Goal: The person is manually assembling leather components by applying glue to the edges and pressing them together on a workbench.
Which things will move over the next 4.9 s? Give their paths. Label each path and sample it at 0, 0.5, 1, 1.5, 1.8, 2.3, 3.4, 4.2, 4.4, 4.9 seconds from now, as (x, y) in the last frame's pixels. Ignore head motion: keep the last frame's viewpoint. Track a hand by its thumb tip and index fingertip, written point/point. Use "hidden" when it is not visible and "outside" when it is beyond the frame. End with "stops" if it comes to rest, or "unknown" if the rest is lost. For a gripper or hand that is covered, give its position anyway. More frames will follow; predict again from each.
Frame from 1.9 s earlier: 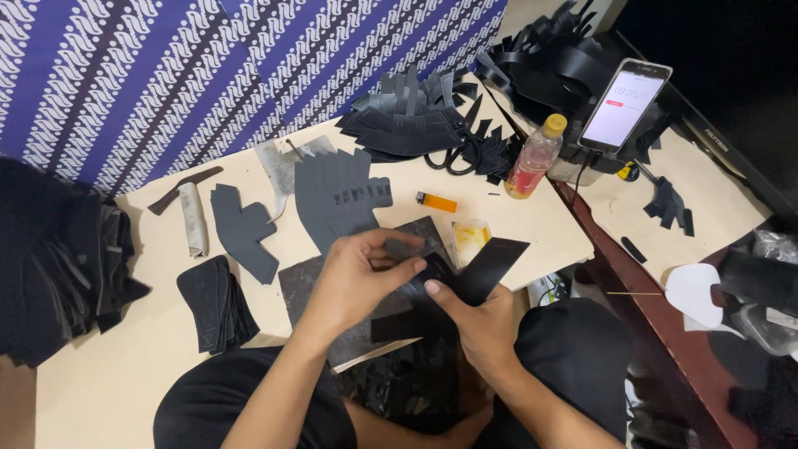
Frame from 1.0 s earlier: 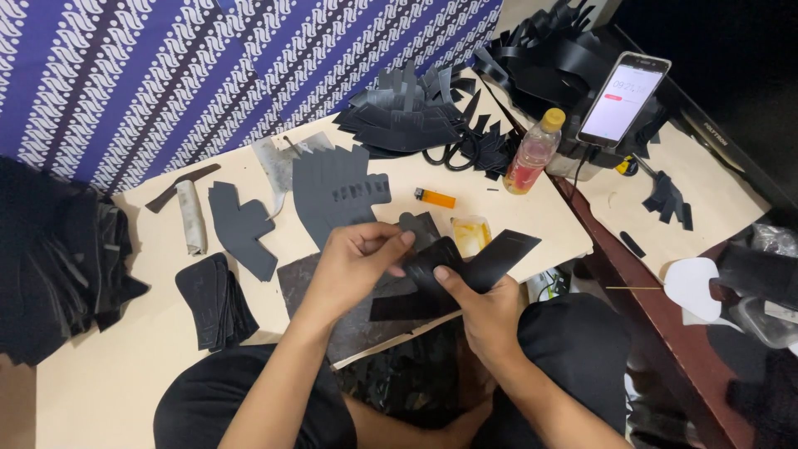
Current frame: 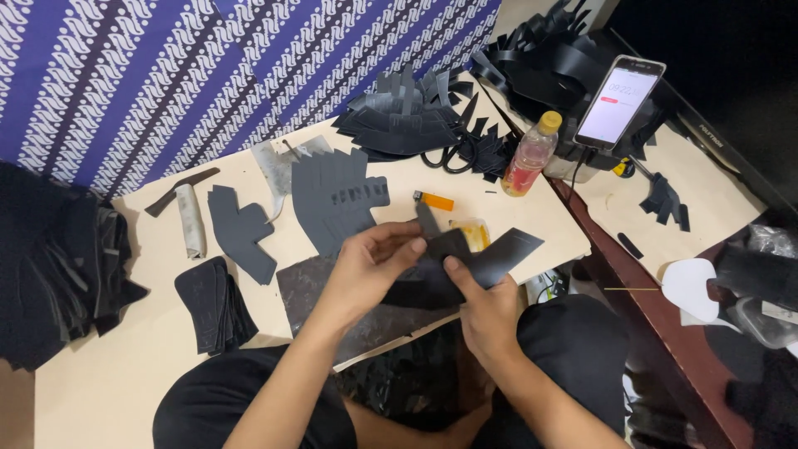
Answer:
black leather shoe panel: (451, 272) (449, 277) (452, 272) (448, 289) (465, 304) (445, 274) (455, 267) stops
small leather tab: (426, 222) (422, 222) (416, 235) (433, 231) hidden hidden hidden hidden hidden hidden
left hand: (428, 242)/(425, 232) (433, 239)/(430, 252) (441, 257)/(421, 208) (432, 260)/(444, 261) (419, 245)/(441, 265) (412, 209)/(429, 239) (431, 249)/(428, 250) (421, 247)/(418, 248) (422, 249)/(414, 248) (415, 228)/(424, 242)
right hand: (444, 250)/(456, 260) (439, 248)/(448, 254) (451, 262)/(468, 267) (454, 289)/(447, 279) (468, 291)/(471, 280) (442, 256)/(451, 265) (481, 231)/(446, 242) (478, 235)/(448, 232) (472, 233)/(449, 230) (436, 257)/(451, 245)

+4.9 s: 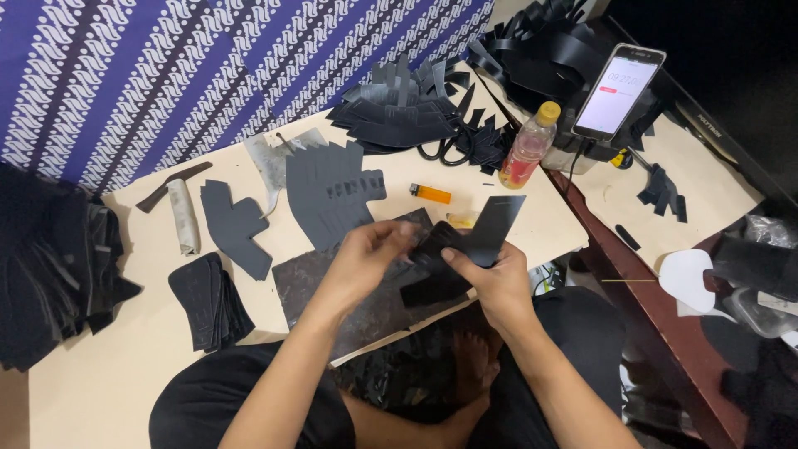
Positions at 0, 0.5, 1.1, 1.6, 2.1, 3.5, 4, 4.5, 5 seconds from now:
black leather shoe panel: (454, 259) (445, 262) (446, 264) (440, 262) (446, 258) (391, 122) stops
black leather shoe panel: hidden hidden hidden hidden hidden (320, 199) (295, 183) (498, 236) (472, 255)
left hand: (412, 222)/(421, 236) (418, 239)/(419, 247) (411, 223)/(424, 243) (421, 239)/(419, 241) (424, 232)/(427, 227) (320, 202)/(288, 204) (279, 182)/(268, 180) (386, 254)/(377, 244) (366, 265)/(364, 257)
right hand: (434, 251)/(449, 239) (432, 252)/(445, 245) (436, 254)/(453, 234) (443, 252)/(445, 244) (438, 252)/(445, 247) (409, 171)/(426, 155) (462, 239)/(457, 226) (493, 242)/(493, 230) (462, 246)/(468, 224)

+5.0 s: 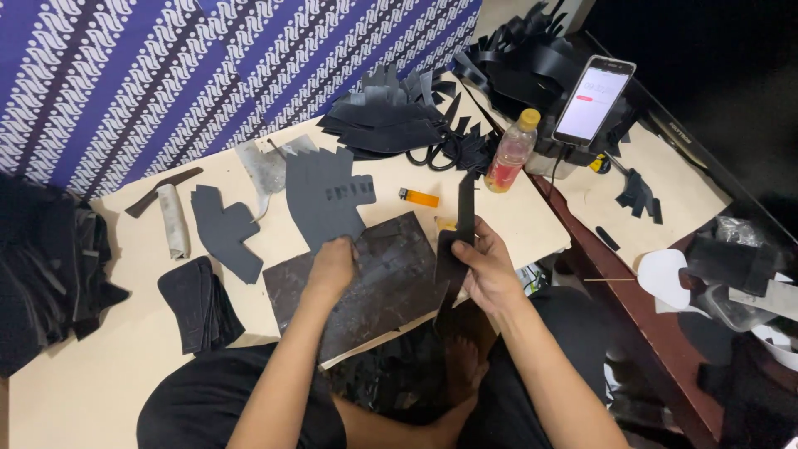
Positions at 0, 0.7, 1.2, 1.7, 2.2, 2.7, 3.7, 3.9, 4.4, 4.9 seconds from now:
black leather shoe panel: (456, 252) (423, 288) (416, 287) (417, 287) (417, 284) (416, 285) (417, 286) (419, 286) (427, 277) (435, 271)
small leather tab: hidden (355, 208) (376, 230) (382, 237) (383, 236) (383, 235) (387, 240) (388, 239) (404, 230) (412, 223)
left hand: (354, 267)/(353, 260) (365, 214)/(357, 197) (387, 239)/(386, 243) (386, 252)/(387, 252) (384, 252)/(387, 252) (385, 254)/(390, 254) (395, 272)/(391, 257) (394, 267)/(387, 258) (410, 266)/(400, 247) (417, 236)/(417, 254)
right hand: (446, 244)/(453, 222) (419, 270)/(433, 261) (415, 271)/(425, 262) (418, 273)/(429, 264) (418, 271)/(429, 260) (416, 270)/(429, 259) (417, 270)/(430, 261) (416, 269)/(429, 260) (429, 262)/(442, 255) (439, 250)/(448, 246)

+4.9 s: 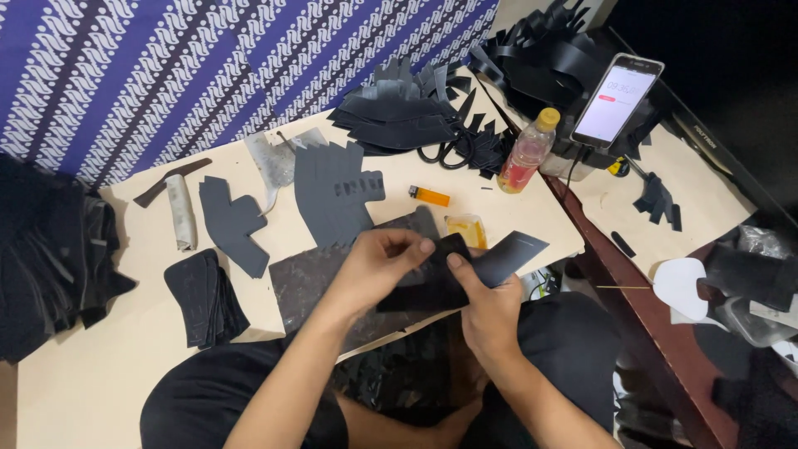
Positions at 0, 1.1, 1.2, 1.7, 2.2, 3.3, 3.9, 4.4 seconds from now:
left hand: (429, 237)/(428, 255) (431, 229)/(422, 231) (431, 238)/(419, 236) (441, 248)/(430, 231) (430, 228)/(429, 234) (433, 222)/(435, 215) (434, 248)/(427, 244) (428, 236)/(424, 242)
right hand: (451, 252)/(460, 248) (453, 252)/(469, 247) (455, 253)/(470, 250) (463, 248)/(474, 247) (453, 246)/(466, 247) (450, 247)/(459, 244) (458, 249)/(463, 241) (481, 245)/(460, 232)

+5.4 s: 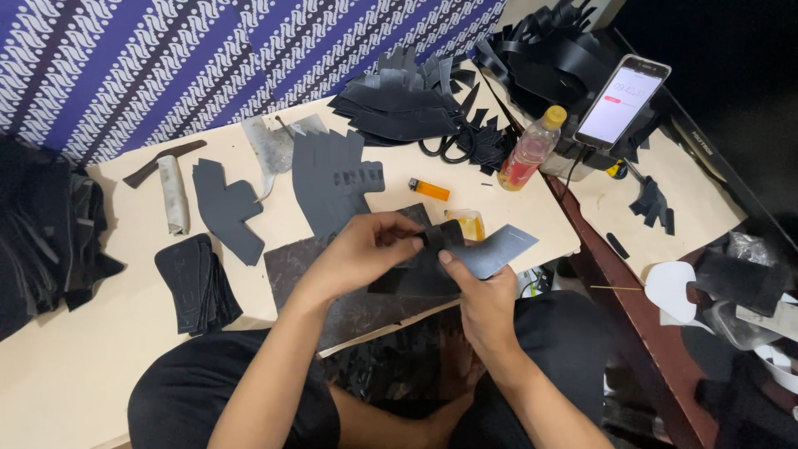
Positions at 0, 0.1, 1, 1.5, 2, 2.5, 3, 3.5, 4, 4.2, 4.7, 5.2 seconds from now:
black leather shoe panel: (443, 262) (443, 261) (409, 208) (399, 115) stops
black leather shoe panel: hidden hidden hidden (322, 184) (307, 158) (479, 235) (484, 235) (447, 267) stops
small leather tab: (433, 237) (433, 235) (387, 160) hidden hidden hidden hidden hidden hidden hidden hidden hidden
small leather tab: hidden hidden hidden hidden hidden hidden hidden (381, 202) (412, 213) (415, 215) stops
left hand: (421, 243)/(421, 237) (417, 252)/(415, 233) (347, 179)/(324, 172) (321, 195)/(291, 193) (285, 175)/(264, 169) (441, 247)/(449, 246) (393, 225)/(389, 221) (395, 208)/(385, 202) (414, 223)/(414, 235) (416, 225)/(416, 237) stops
right hand: (439, 248)/(452, 241) (440, 247)/(449, 239) (421, 223)/(427, 234) (420, 169)/(441, 156) (479, 221)/(476, 209) (466, 239)/(463, 218) (477, 234)/(474, 218) (440, 258)/(451, 242) (437, 247)/(450, 240) stops

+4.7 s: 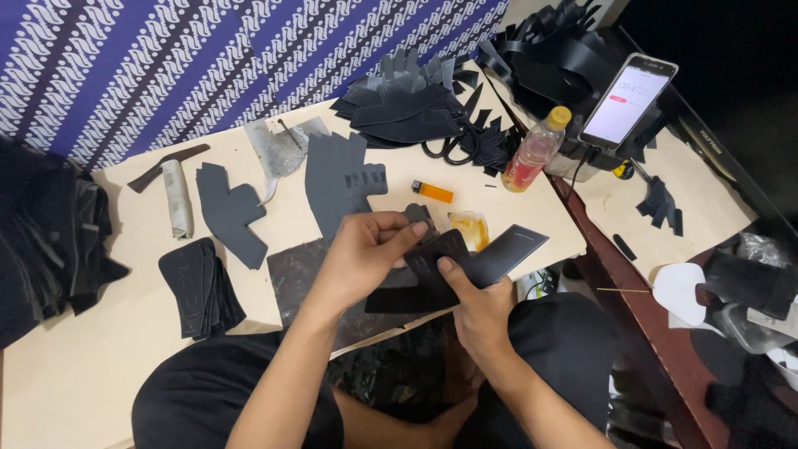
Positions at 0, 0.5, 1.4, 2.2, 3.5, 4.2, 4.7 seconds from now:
black leather shoe panel: (443, 269) (445, 269) (452, 270) (407, 221) (404, 117) stops
black leather shoe panel: hidden hidden hidden hidden (482, 212) (492, 258) (487, 257)
small leather tab: (419, 218) (419, 217) (422, 220) (383, 178) hidden hidden hidden
left hand: (417, 231)/(419, 243) (419, 233)/(421, 245) (440, 247)/(421, 248) (345, 188)/(327, 177) (442, 223)/(454, 231) (379, 272)/(374, 263) (388, 237)/(382, 229)
right hand: (441, 251)/(454, 239) (441, 250)/(452, 240) (443, 248)/(455, 246) (408, 241)/(412, 239) (473, 230)/(464, 194) (494, 234)/(492, 227) (480, 235)/(479, 241)

